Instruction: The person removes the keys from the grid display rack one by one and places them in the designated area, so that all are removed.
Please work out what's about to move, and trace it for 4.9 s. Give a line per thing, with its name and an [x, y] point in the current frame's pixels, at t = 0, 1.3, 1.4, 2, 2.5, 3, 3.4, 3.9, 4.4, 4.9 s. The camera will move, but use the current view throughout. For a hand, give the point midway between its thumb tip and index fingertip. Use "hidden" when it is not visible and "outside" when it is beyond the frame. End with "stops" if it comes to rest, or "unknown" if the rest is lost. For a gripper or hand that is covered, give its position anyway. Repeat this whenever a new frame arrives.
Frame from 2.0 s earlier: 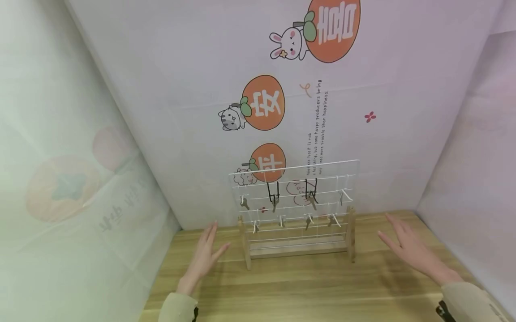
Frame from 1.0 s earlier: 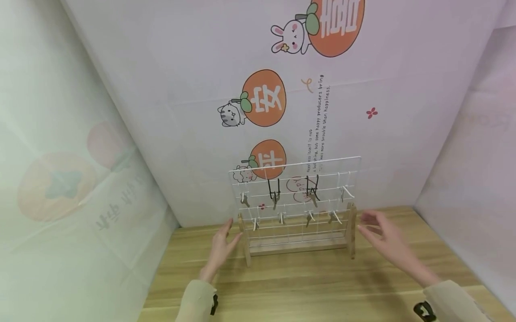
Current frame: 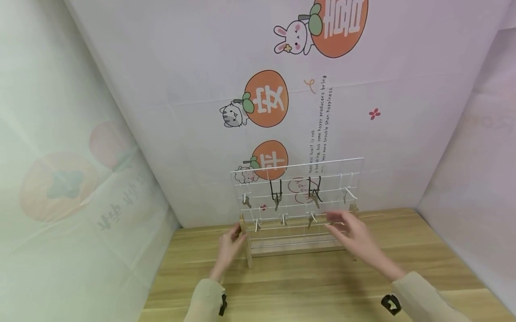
right hand: [330, 221] [290, 219] [287, 218] [273, 216] [265, 216] [259, 208] [254, 202] [252, 199] stops

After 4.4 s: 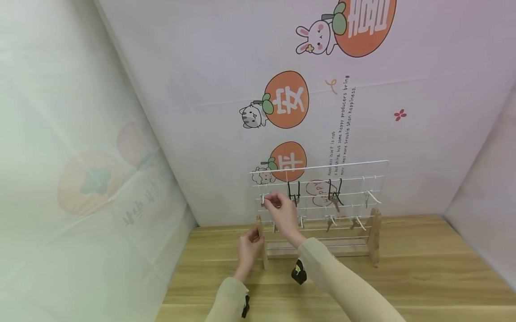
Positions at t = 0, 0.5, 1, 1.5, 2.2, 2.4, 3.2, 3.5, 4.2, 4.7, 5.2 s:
silver key: [263, 204] [261, 204] [261, 208] [260, 211] [260, 216] [262, 221] [278, 260] [282, 270] [283, 284] stops
right hand: [270, 200] [268, 200] [267, 203] [267, 206] [268, 210] [271, 216] [285, 254] [289, 262] [291, 277] stops

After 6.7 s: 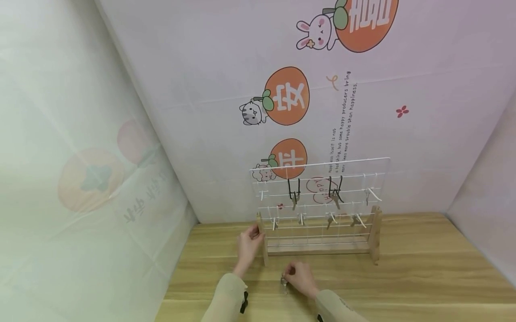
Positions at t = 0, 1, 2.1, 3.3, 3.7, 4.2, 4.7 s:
right hand: [290, 276] [292, 274] [307, 221] [303, 198] stops

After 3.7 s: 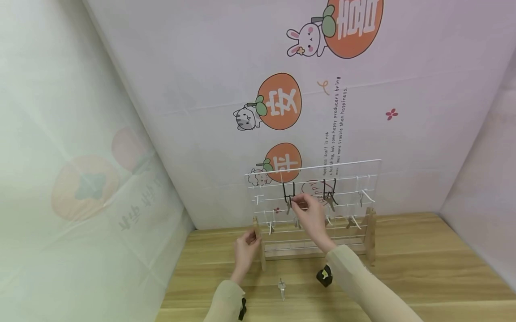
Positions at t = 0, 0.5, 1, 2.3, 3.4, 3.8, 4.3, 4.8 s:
silver key: [289, 206] [290, 207] [290, 210] [290, 214] [292, 220] [293, 235] [294, 262] [298, 280]
right hand: [297, 202] [297, 203] [297, 205] [298, 208] [300, 215] [301, 230] [299, 256] [303, 273]

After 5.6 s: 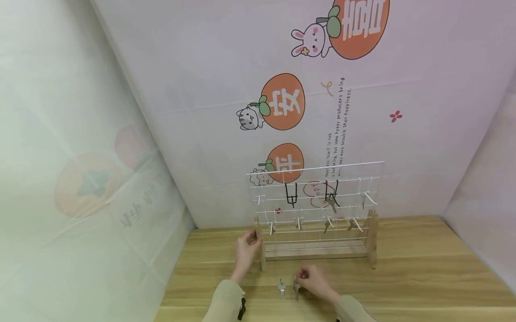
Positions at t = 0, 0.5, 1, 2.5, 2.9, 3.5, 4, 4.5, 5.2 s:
right hand: [302, 282] [300, 281] [300, 281] [302, 283] [302, 284] [308, 274] [321, 259] [336, 234] [342, 206]

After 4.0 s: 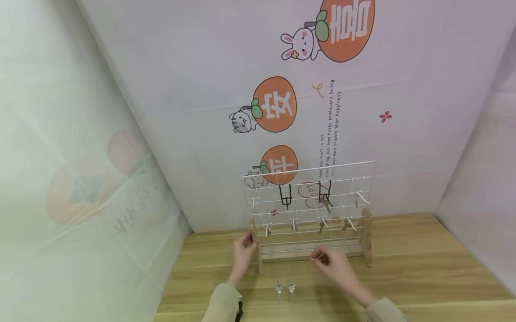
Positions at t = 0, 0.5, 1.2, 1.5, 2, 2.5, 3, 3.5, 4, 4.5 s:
silver key: [327, 205] [327, 205] [327, 205] [327, 205] [326, 205] [326, 205] [325, 207] [326, 210] [328, 212] [330, 216]
right hand: [316, 260] [330, 234] [335, 206] [334, 201] [334, 200] [331, 200] [332, 200] [334, 204] [336, 208] [339, 210]

